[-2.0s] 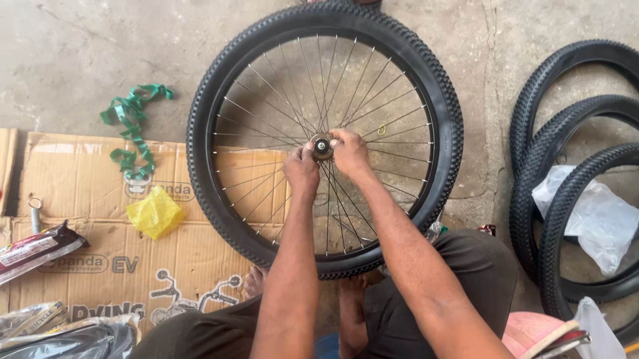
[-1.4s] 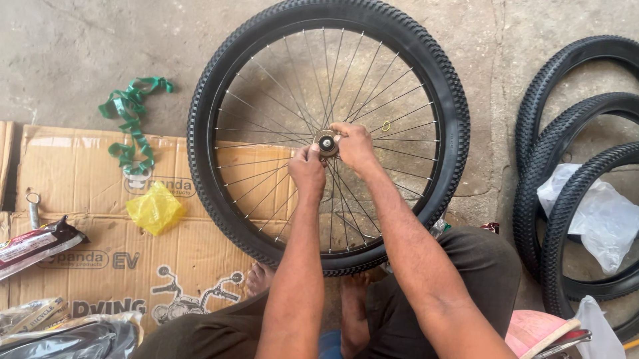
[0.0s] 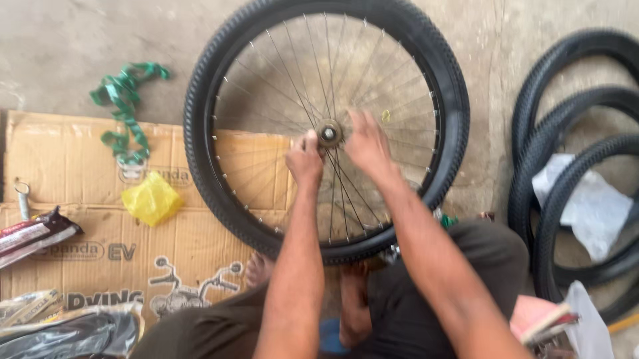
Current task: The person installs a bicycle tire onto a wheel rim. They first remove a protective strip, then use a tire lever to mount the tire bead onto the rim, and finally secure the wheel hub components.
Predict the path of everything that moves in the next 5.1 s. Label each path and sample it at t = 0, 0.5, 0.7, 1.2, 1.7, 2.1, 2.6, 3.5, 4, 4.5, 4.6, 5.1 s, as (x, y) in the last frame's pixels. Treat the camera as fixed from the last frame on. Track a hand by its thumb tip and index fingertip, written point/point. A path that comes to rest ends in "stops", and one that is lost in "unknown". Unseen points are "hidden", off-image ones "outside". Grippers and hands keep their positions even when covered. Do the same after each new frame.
spoked bicycle wheel with black tire: (326, 127) (324, 127) (326, 128) (328, 132) (326, 128) (326, 127) (325, 127) (326, 129) (326, 136) stops
right hand: (349, 146)/(348, 128) (346, 133)/(347, 124) (338, 134)/(338, 117) (336, 121)/(328, 113) (340, 135)/(341, 124) (336, 124)/(325, 115) (339, 134)/(336, 121) (344, 143)/(343, 133) (342, 155)/(340, 145) (335, 172)/(335, 162) (332, 173)/(335, 170) (334, 150)/(329, 129)

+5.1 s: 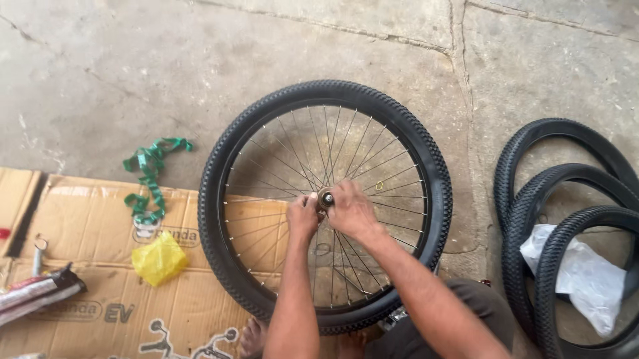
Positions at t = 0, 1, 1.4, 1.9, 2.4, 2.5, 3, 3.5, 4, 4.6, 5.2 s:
spoked bicycle wheel with black tire: (326, 206) (322, 209) (321, 208) (319, 200) (321, 198) (321, 199) (317, 198) (324, 205) (330, 204) (316, 211) (310, 206)
bronze freewheel sprocket: (326, 198) hidden hidden (324, 201) (327, 200) (329, 202) (326, 194) (326, 190) (317, 193) (342, 186) (341, 192)
left hand: (314, 194)/(316, 201) (303, 203)/(303, 201) (304, 201)/(302, 200) (305, 199)/(304, 198) (312, 200)/(307, 200) (314, 202)/(307, 203) (314, 197)/(305, 204) (312, 217)/(302, 214) (300, 202)/(295, 198) (346, 177)/(336, 176) (355, 195)/(354, 192)
right hand: (333, 215)/(328, 196) (317, 198)/(328, 189) (313, 201)/(320, 187) (320, 214)/(321, 188) (319, 203)/(337, 188) (345, 205)/(362, 189) (414, 224)/(442, 228) (315, 206)/(316, 179) (306, 188)/(311, 181) (344, 195)/(347, 175) (338, 206)/(347, 188)

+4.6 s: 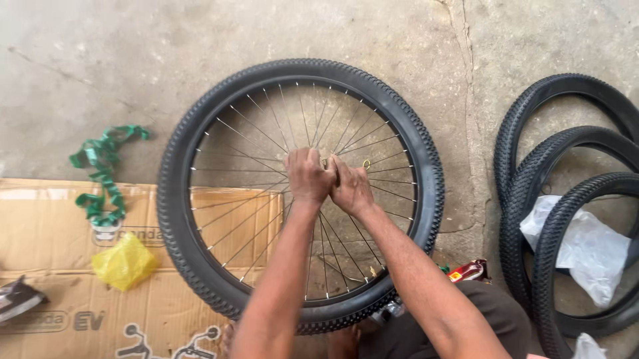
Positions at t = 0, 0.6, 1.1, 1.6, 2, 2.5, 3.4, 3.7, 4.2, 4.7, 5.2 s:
left hand: (330, 158)/(319, 156) (341, 176)/(340, 173) (331, 171)/(329, 171) (338, 176)/(336, 173) (337, 176)/(336, 172) (338, 175)/(338, 166) (342, 179)/(339, 176) (339, 177)/(335, 177) (334, 176)/(330, 178) (340, 185)/(336, 183) (337, 181)/(333, 182)
right hand: (330, 176)/(333, 154) (325, 188)/(333, 168) (316, 185)/(324, 164) (326, 191)/(335, 170) (330, 189)/(334, 171) (325, 191)/(334, 168) (338, 187)/(342, 190) (335, 186)/(337, 188) stops

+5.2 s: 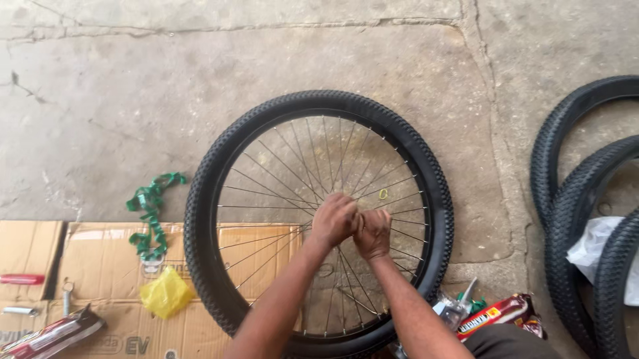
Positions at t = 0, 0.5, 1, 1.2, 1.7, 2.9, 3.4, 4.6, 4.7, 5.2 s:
spoked bicycle wheel with black tire: (319, 225) (316, 225) (316, 222) (316, 225) (311, 226) (317, 216) (321, 210) (329, 204) stops
left hand: (357, 211)/(353, 211) (353, 206)/(350, 207) (353, 205)/(351, 207) (354, 209)/(351, 211) (350, 206)/(347, 205) (345, 218)/(319, 192) (330, 228)/(323, 210) (324, 226)/(320, 217) (325, 227)/(320, 216) (327, 230)/(319, 209)
right hand: (356, 213)/(359, 218) (355, 211)/(358, 217) (354, 211)/(358, 219) (354, 212)/(358, 220) (353, 213)/(355, 217) (347, 217)/(349, 186) (336, 221)/(341, 197) (325, 214)/(335, 198) (328, 212)/(332, 200) (324, 215)/(342, 203)

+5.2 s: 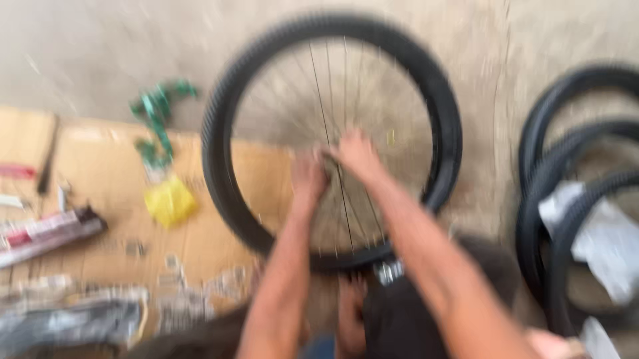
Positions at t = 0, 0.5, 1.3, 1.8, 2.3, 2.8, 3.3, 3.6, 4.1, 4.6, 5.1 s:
spoked bicycle wheel with black tire: (332, 143) (329, 144) (330, 144) (328, 146) (328, 146) (329, 144) (328, 146) (327, 146) (315, 156) stops
left hand: (326, 170)/(321, 148) (329, 170)/(320, 133) (329, 172)/(319, 138) (328, 173)/(316, 139) (326, 169)/(320, 139) (327, 170)/(317, 138) (330, 166)/(318, 136) (362, 151)/(346, 137) (363, 147)/(357, 143) (359, 143)/(355, 142) (359, 153)/(355, 152)
right hand: (324, 156)/(343, 147) (338, 155)/(347, 138) (335, 162)/(339, 144) (340, 155)/(339, 138) (331, 151)/(348, 140) (335, 153)/(337, 142) (335, 148)/(347, 130) (366, 154)/(372, 150) (364, 162)/(371, 154) (360, 157)/(362, 154) (359, 159)/(359, 156)

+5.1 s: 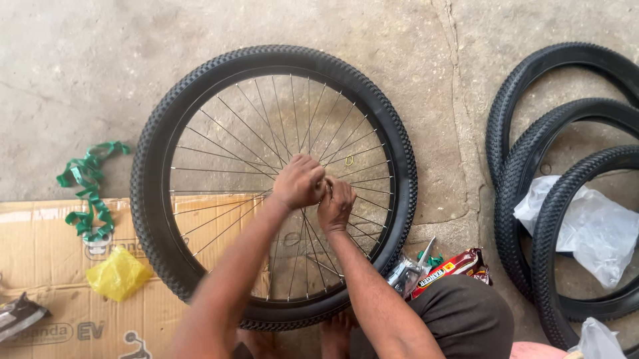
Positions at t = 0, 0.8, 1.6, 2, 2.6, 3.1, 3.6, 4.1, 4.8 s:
spoked bicycle wheel with black tire: (275, 187) (272, 182) (272, 190) (274, 191) (275, 191) (279, 185) (280, 184) (277, 188) (291, 182)
left hand: (323, 179)/(318, 179) (319, 174)/(317, 171) (316, 177)/(310, 180) (320, 177)/(313, 179) (314, 168)/(310, 173) (316, 183)/(305, 179) (327, 176)/(315, 163) (321, 180)/(318, 179) (298, 200)/(279, 191)
right hand: (326, 183)/(327, 178) (323, 187)/(324, 184) (322, 184)/(322, 180) (322, 185)/(323, 183) (320, 184)/(322, 181) (322, 184)/(321, 178) (319, 183)/(323, 185) (324, 189)/(324, 185) (402, 176)/(402, 183)

